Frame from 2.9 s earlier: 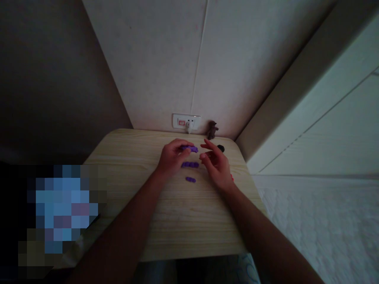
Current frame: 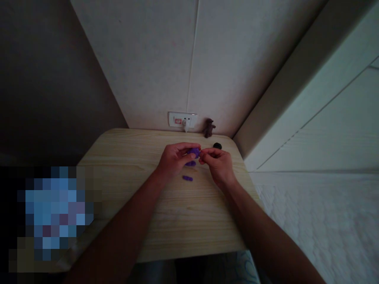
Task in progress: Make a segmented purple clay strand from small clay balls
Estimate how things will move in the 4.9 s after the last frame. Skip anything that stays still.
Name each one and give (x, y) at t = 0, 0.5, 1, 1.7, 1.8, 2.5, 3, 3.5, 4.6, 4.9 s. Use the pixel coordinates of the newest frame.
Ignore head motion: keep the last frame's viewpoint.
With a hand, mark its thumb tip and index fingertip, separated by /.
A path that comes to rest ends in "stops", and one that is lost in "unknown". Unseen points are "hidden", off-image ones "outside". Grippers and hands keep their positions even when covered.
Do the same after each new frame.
large purple clay lump: (194, 152) (162, 138) (162, 140) (173, 142) (175, 142) (188, 144) (189, 149) (193, 153) (194, 157) (194, 157)
small purple clay piece: hidden (206, 155) (211, 166) (196, 157) (196, 159) (200, 152) (200, 153) (204, 157) hidden hidden
left hand: (198, 154)/(198, 145) (169, 134)/(165, 133) (169, 136)/(166, 136) (168, 135)/(166, 136) (168, 135)/(166, 136) (190, 148)/(189, 137) (194, 153)/(190, 146) (199, 158)/(195, 151) (200, 167)/(198, 153) (201, 167)/(198, 153)
right hand: (199, 153)/(202, 152) (206, 144)/(200, 155) (215, 143)/(208, 168) (198, 154)/(190, 153) (198, 154)/(192, 156) (200, 153)/(200, 147) (193, 156)/(194, 149) (194, 157)/(196, 155) (197, 160)/(197, 164) (201, 160)/(198, 163)

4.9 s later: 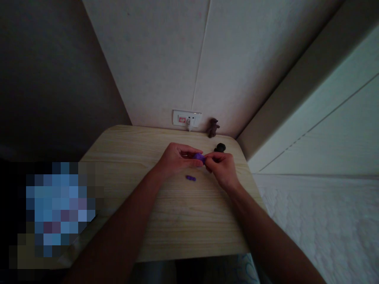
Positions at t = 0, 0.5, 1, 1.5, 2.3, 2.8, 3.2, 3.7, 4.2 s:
large purple clay lump: (198, 157) (198, 157) (200, 155) (197, 151) (195, 149) (196, 152) (196, 148) (168, 137) (169, 139)
small purple clay piece: hidden hidden hidden (214, 156) (211, 169) hidden hidden hidden hidden
left hand: (205, 167)/(203, 153) (204, 168)/(203, 154) (205, 158)/(202, 152) (202, 150)/(198, 147) (199, 151)/(198, 144) (203, 156)/(204, 145) (202, 149)/(199, 140) (172, 135)/(169, 132) (173, 136)/(170, 133)
right hand: (205, 160)/(202, 163) (201, 161)/(201, 165) (205, 156)/(206, 159) (207, 152)/(208, 155) (213, 153)/(206, 159) (200, 154)/(203, 164) (206, 154)/(209, 163) (214, 153)/(219, 158) (218, 148)/(211, 159)

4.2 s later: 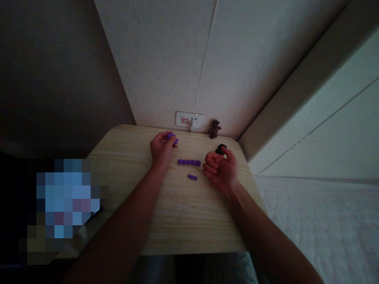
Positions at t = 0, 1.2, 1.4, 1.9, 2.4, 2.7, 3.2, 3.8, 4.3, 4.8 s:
large purple clay lump: (172, 138) (178, 140) (179, 144) stops
small purple clay piece: hidden (209, 157) (210, 155) (207, 151) (204, 149) (204, 151) (200, 146) (209, 149) (213, 150) (204, 148)
left hand: (176, 136)/(173, 133) (180, 137)/(176, 133) (181, 143)/(181, 140) (213, 155)/(208, 152) (206, 149)/(204, 148) (206, 149)/(206, 149) (203, 146)/(202, 142) (201, 144)/(202, 143) (189, 138)/(190, 141) (206, 150)/(204, 145)
right hand: (219, 148)/(212, 158) (204, 152)/(202, 148) (203, 154)/(203, 149) (210, 149)/(204, 141) (206, 153)/(204, 145) (203, 155)/(206, 150) (201, 156)/(203, 141) (210, 151)/(209, 148) (207, 151)/(208, 148) (204, 155)/(208, 138)

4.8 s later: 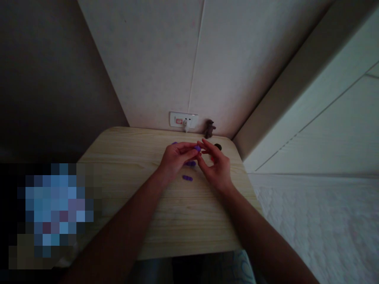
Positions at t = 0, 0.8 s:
left hand: (200, 151)/(198, 146) (217, 132)/(233, 138)
right hand: (198, 156)/(202, 139) (229, 142)/(215, 121)

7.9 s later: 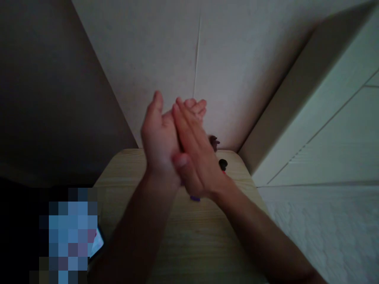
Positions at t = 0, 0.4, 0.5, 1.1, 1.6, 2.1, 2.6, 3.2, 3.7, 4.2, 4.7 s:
small purple clay piece: hidden hidden hidden hidden (209, 118) (206, 158) (204, 184) (208, 181) (206, 179) (216, 178) (212, 178)
left hand: (154, 91)/(192, 86) (188, 112)/(207, 104) (219, 109)/(238, 102) (161, 105)/(183, 100) (155, 104)/(184, 104) (189, 143)/(190, 138) (186, 171)/(188, 170) (190, 177)/(193, 177) (190, 177)/(192, 179) (177, 170)/(182, 171) (181, 172)/(185, 172)
right hand: (176, 163)/(170, 110) (215, 142)/(189, 89) (226, 132)/(197, 97) (209, 130)/(192, 106) (204, 120)/(198, 108) (207, 174)/(205, 181) (205, 184)/(200, 181) (209, 177)/(202, 178) (208, 174)/(200, 176) (214, 174)/(212, 176) (211, 175)/(207, 176)

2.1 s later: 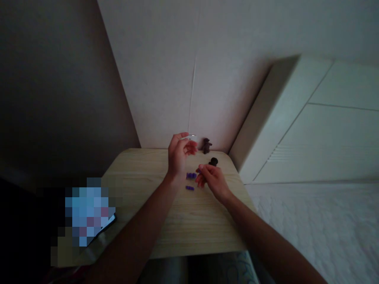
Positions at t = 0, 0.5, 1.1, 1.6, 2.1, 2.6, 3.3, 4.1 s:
small purple clay piece: (199, 150) (197, 173) (201, 171) (200, 170) (208, 169) (205, 170) (201, 170) (202, 171)
left hand: (186, 137)/(187, 135) (184, 162)/(185, 161) (187, 168)/(189, 169) (186, 168)/(188, 170) (176, 163)/(180, 164) (179, 164)/(183, 165) stops
right hand: (200, 164)/(198, 171) (199, 172)/(194, 172) (202, 167)/(197, 170) (201, 165)/(195, 169) (206, 166)/(205, 169) (204, 167)/(200, 169) (199, 171)/(198, 168) (197, 171)/(197, 168)

